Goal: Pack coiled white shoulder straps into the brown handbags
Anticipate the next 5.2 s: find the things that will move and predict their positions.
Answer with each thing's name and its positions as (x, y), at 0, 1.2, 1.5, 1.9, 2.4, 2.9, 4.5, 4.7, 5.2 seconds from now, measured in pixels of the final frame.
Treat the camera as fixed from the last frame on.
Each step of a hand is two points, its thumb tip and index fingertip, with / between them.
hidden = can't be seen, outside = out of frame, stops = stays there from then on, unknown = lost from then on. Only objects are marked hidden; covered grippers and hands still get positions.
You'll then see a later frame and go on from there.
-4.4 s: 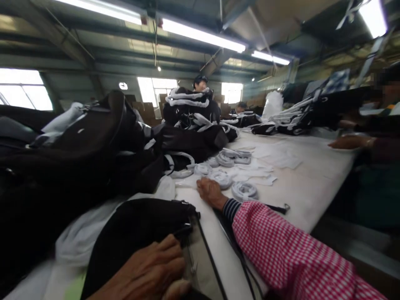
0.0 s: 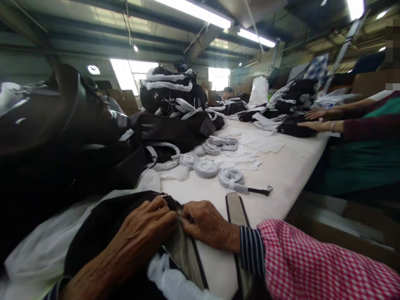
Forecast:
dark handbag with beige lining and wrapped handles: (134, 246) (137, 252) (139, 253) (138, 236) (133, 232) (134, 240) hidden (141, 259) (140, 262)
coiled white shoulder strap: (206, 167) (206, 167) (206, 167) (206, 167) (201, 166) (197, 173) (218, 201) (215, 201) (214, 200)
right hand: (184, 222)/(185, 223) (213, 186)/(220, 192) (212, 181)/(208, 178) (192, 203)/(190, 207) (203, 178)/(203, 182) (207, 194)/(209, 200) (196, 190)/(197, 193) (197, 192)/(198, 195) (203, 193)/(205, 196)

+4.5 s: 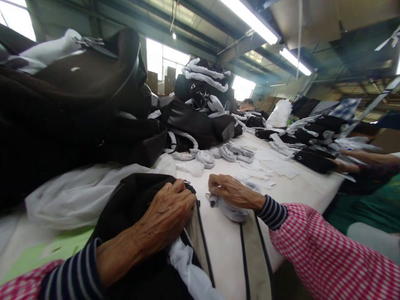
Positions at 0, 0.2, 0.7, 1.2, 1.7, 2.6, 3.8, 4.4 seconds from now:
right hand: (213, 189)/(214, 193) (216, 191)/(215, 194) (221, 195)/(223, 199) (221, 196)/(224, 196) (220, 195)/(221, 196) (219, 192)/(220, 194) (213, 212)/(210, 210) (200, 207)/(201, 210)

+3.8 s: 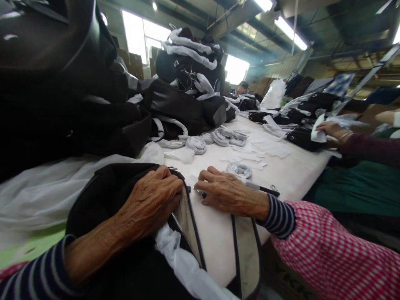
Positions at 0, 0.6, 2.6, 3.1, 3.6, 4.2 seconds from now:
dark handbag with beige lining and wrapped handles: (134, 229) (140, 230) hidden hidden (131, 212) (146, 236)
left hand: (177, 193)/(175, 198) (178, 183)/(171, 194) unknown
right hand: (203, 196)/(201, 194) (188, 193)/(190, 196) unknown

